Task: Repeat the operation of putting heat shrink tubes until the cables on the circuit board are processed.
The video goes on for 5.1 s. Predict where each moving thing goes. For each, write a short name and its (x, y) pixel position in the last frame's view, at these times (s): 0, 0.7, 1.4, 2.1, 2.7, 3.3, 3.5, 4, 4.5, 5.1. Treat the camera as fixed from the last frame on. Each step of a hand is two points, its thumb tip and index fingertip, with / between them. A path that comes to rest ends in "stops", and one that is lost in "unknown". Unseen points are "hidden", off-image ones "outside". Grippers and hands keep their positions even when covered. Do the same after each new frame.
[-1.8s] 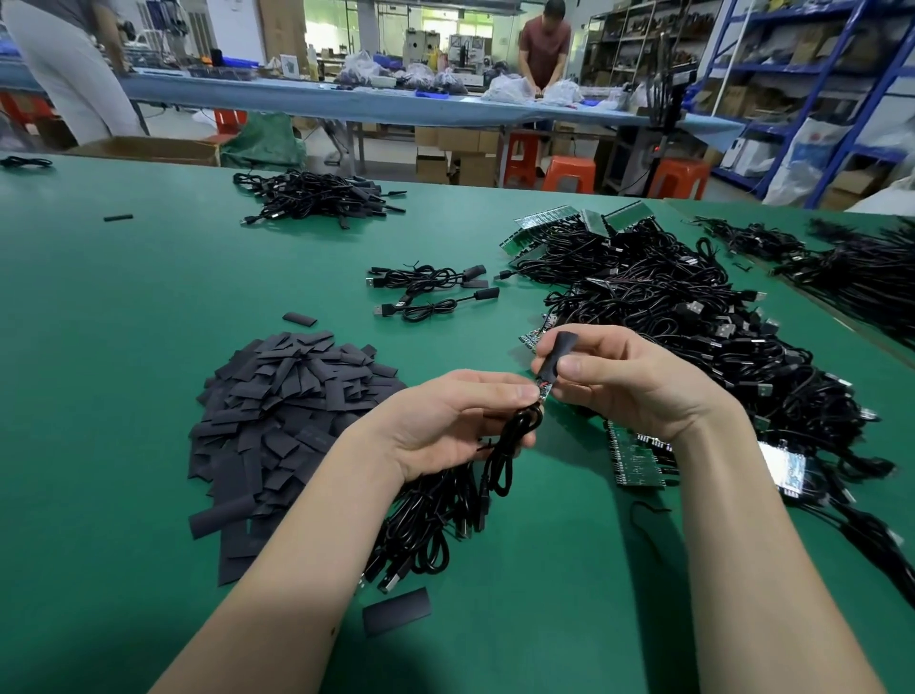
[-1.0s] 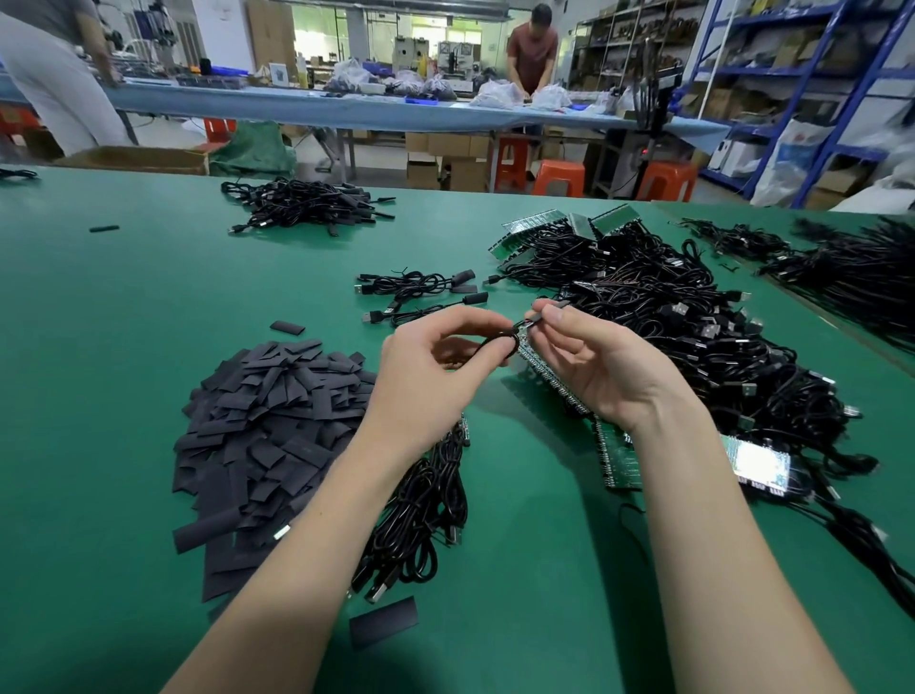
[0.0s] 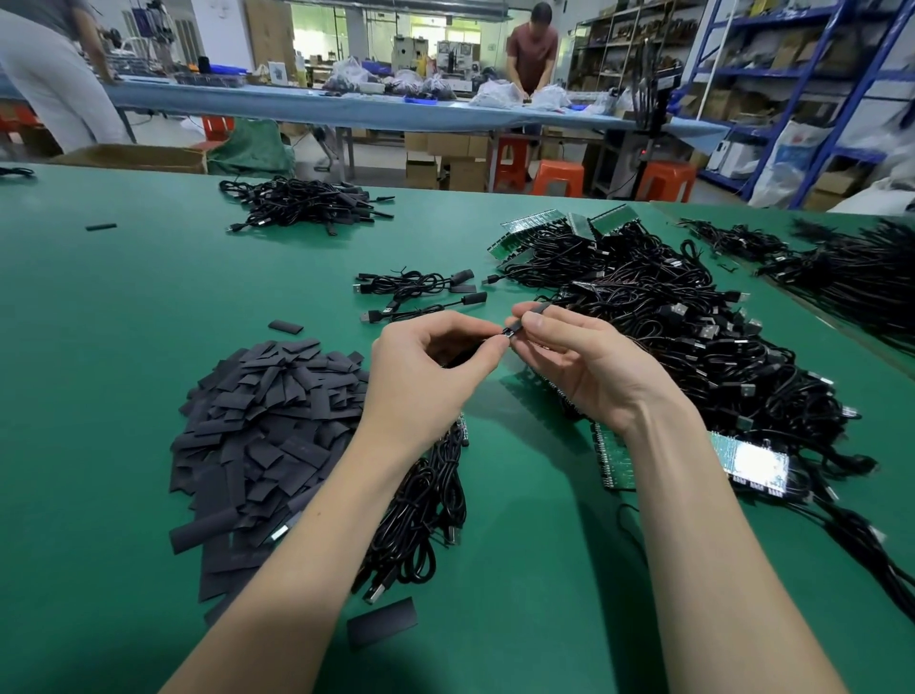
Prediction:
coiled black USB cable: (465, 351) (460, 353) (461, 351) (474, 387) (466, 385) (461, 385) (459, 387) (455, 379) stops
dark grey heat shrink tube: (530, 315) (524, 315) (523, 316) (527, 319) (518, 315) (510, 314) (507, 318) (488, 305) stops
left hand: (501, 343)/(504, 336) (497, 348)/(499, 341) (492, 345)/(489, 333) (510, 345)/(505, 332) (504, 341)/(496, 331) (493, 337)/(488, 331) (494, 346)/(488, 335) (484, 334)/(475, 324) stops
right hand: (526, 321)/(513, 311) (521, 324)/(508, 310) (518, 321)/(508, 312) (521, 325)/(511, 310) (515, 320)/(501, 306) (509, 322)/(500, 306) (506, 328)/(495, 312) (498, 301)/(490, 266) (500, 301)/(493, 276) (496, 298)/(492, 273)

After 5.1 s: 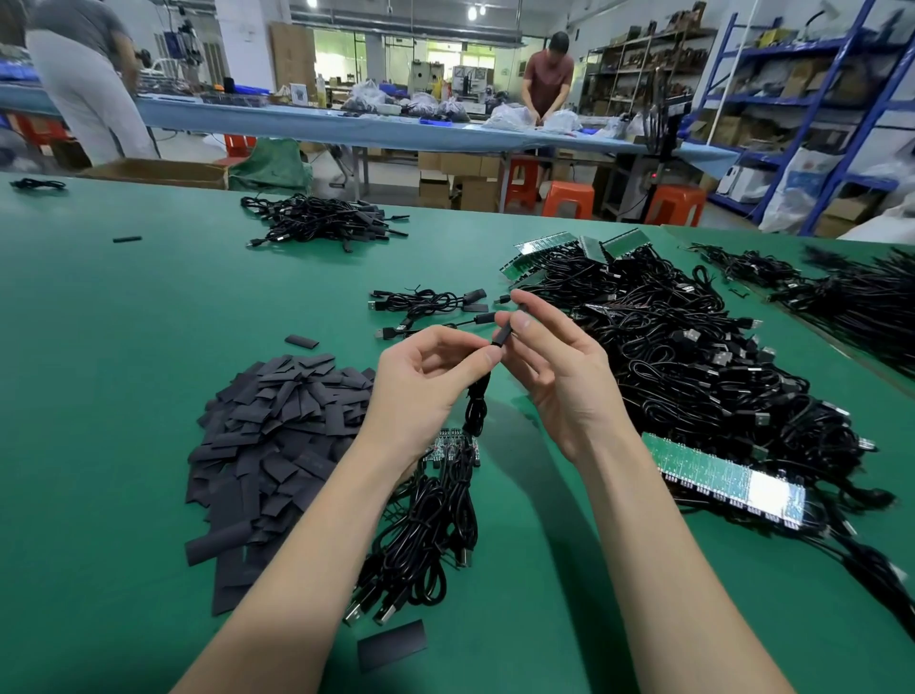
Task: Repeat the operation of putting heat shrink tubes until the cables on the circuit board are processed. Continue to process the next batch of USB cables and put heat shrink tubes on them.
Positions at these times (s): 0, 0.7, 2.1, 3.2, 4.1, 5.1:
coiled black USB cable: (476, 401) (472, 313) (419, 304) stops
dark grey heat shrink tube: (505, 332) (519, 309) (474, 299) stops
circuit board strip with attached black cables: (429, 525) (429, 525) (422, 539) (438, 473) (430, 474) (435, 510)
coiled black USB cable: hidden hidden hidden (475, 459) (493, 439) (476, 446)
left hand: (499, 356)/(492, 348) (464, 321)/(471, 303) (432, 375)/(453, 397) (471, 382)/(479, 375) (471, 371)/(468, 363) (485, 387)/(478, 376)
right hand: (513, 322)/(509, 297) (571, 325)/(564, 328) (430, 450)/(467, 441) (472, 381)/(468, 376) (481, 367)/(477, 363) (479, 317)/(488, 316)

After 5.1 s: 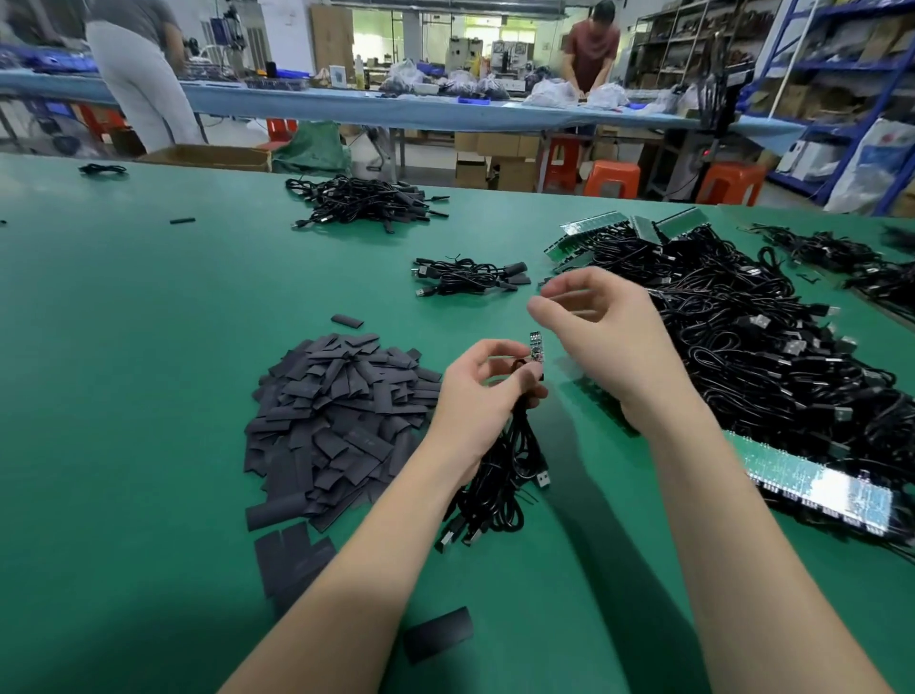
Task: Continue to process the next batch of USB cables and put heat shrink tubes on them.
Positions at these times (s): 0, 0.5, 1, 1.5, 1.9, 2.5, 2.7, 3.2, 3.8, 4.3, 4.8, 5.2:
dark grey heat shrink tube: hidden hidden (496, 295) (559, 322) (551, 325) (550, 339) (550, 347) (566, 355) (586, 339) (584, 337) (568, 340) (563, 340)
right hand: (533, 296)/(543, 295) (390, 401)/(358, 388) (503, 292)/(499, 279) (564, 326)/(565, 309) (558, 330)/(556, 312) (555, 343)/(545, 317) (556, 349)/(544, 326) (561, 361)/(546, 341) (584, 339)/(574, 333) (578, 338)/(570, 333) (561, 347)/(551, 340) (550, 351)/(545, 340)

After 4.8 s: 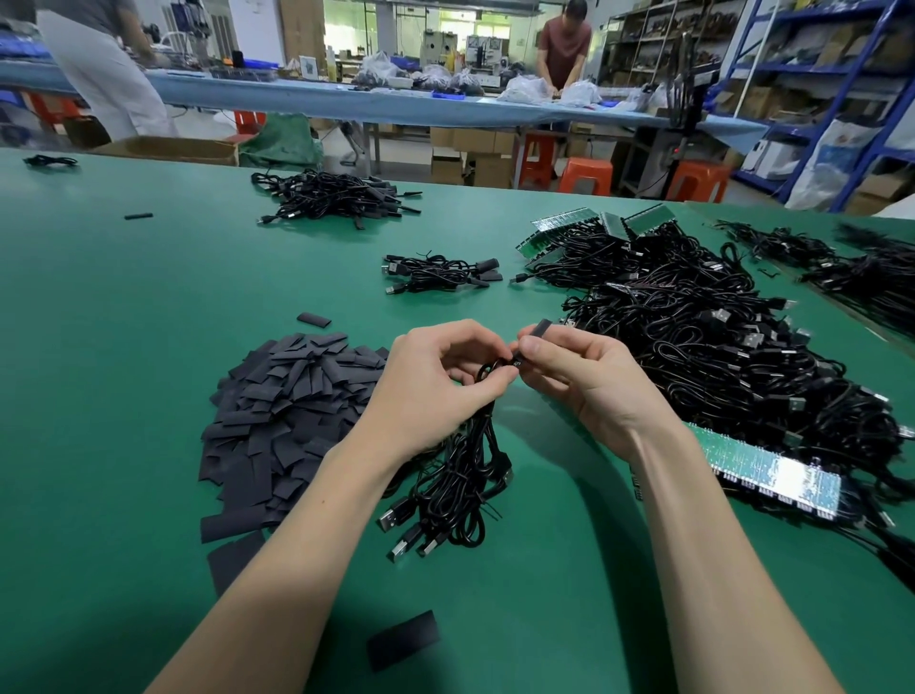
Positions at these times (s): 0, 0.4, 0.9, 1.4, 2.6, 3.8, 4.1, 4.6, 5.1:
coiled black USB cable: (483, 421) (483, 420) (483, 417) (481, 417) (478, 413) (475, 412) (474, 412) (474, 410) (472, 405)
dark grey heat shrink tube: (533, 338) (529, 338) (518, 332) (515, 340) (515, 336) (516, 348) (517, 350) (509, 327) (497, 323)
left hand: (511, 373)/(510, 362) (514, 370)/(507, 359) (512, 372)/(501, 354) (513, 374)/(504, 356) (503, 357)/(503, 347) (499, 356)/(496, 356) (500, 358)/(497, 358) (487, 357)/(486, 354) (484, 360)/(477, 349)
right hand: (526, 345)/(516, 338) (516, 349)/(512, 337) (510, 333)/(512, 307) (510, 340)/(508, 320) (509, 332)/(510, 316) (516, 346)/(526, 328) (516, 347)/(525, 330) (496, 342)/(507, 311) (489, 330)/(496, 296)

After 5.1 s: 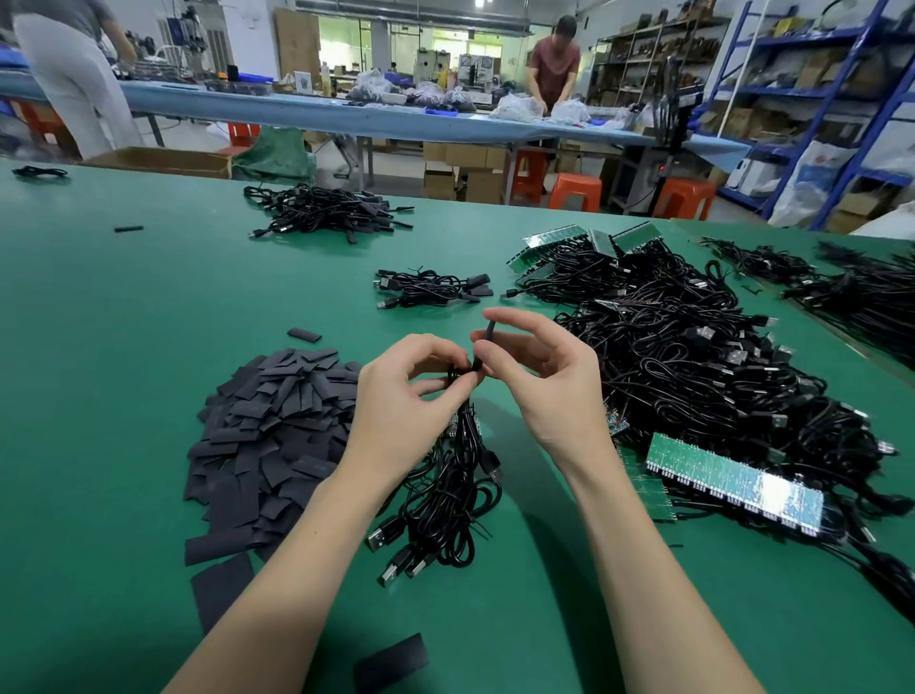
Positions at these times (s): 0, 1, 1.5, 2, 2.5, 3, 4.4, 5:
coiled black USB cable: (462, 422) (479, 403) (473, 387) (470, 381) (466, 391) (463, 400) stops
dark grey heat shrink tube: (486, 341) (525, 366) (521, 346) (513, 346) (511, 355) (507, 358) (511, 355) (504, 341)
left hand: (474, 377)/(466, 366) (498, 394)/(482, 379) (485, 385)/(477, 363) (489, 368)/(483, 354) (479, 375)/(479, 364) (476, 376)/(484, 366) (488, 369)/(488, 355) (484, 368)/(483, 356)
right hand: (479, 348)/(485, 314) (520, 347)/(523, 339) (521, 343)/(521, 321) (507, 351)/(500, 329) (506, 361)/(504, 348) (506, 364)/(497, 351) (505, 361)/(496, 351) (505, 344)/(507, 312)

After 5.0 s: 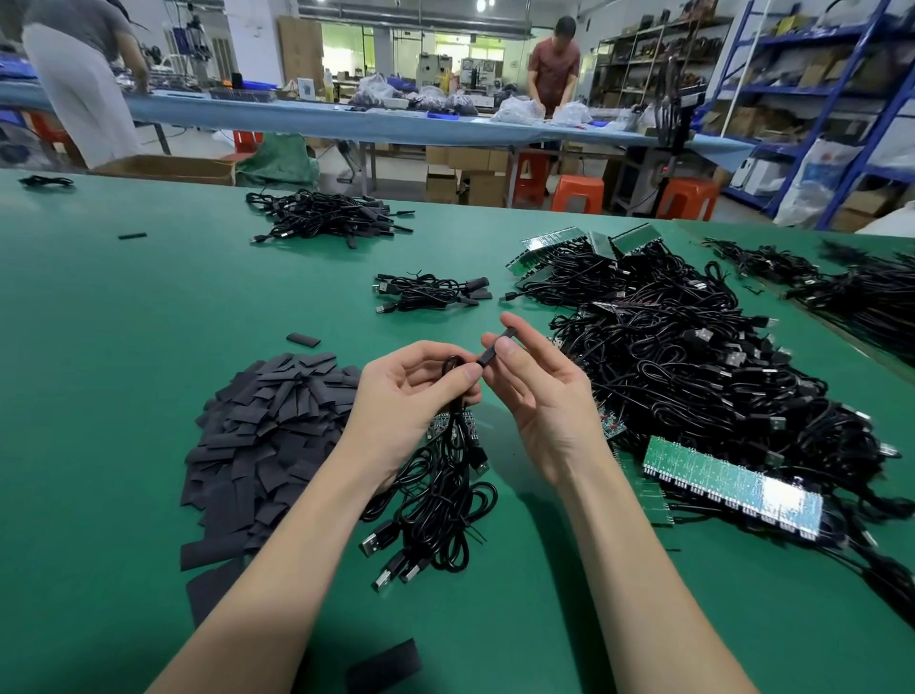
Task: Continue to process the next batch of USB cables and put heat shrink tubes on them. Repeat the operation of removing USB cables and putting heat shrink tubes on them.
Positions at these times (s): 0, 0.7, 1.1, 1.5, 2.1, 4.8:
circuit board strip with attached black cables: (430, 504) (430, 504) (430, 504) (436, 504) (434, 497) (433, 537)
coiled black USB cable: (456, 409) (450, 285) (436, 318) (416, 314) stops
dark grey heat shrink tube: (496, 346) (481, 276) (471, 323) (467, 325) (467, 325) hidden
left hand: (477, 374)/(476, 361) (445, 293)/(444, 284) (445, 325)/(443, 319) (464, 416)/(451, 399) (466, 397)/(463, 385) (489, 412)/(484, 407)
right hand: (498, 349)/(500, 317) (510, 351)/(514, 349) (494, 370)/(489, 370) (468, 400)/(469, 398) (463, 398)/(462, 391) (459, 333)/(469, 336)

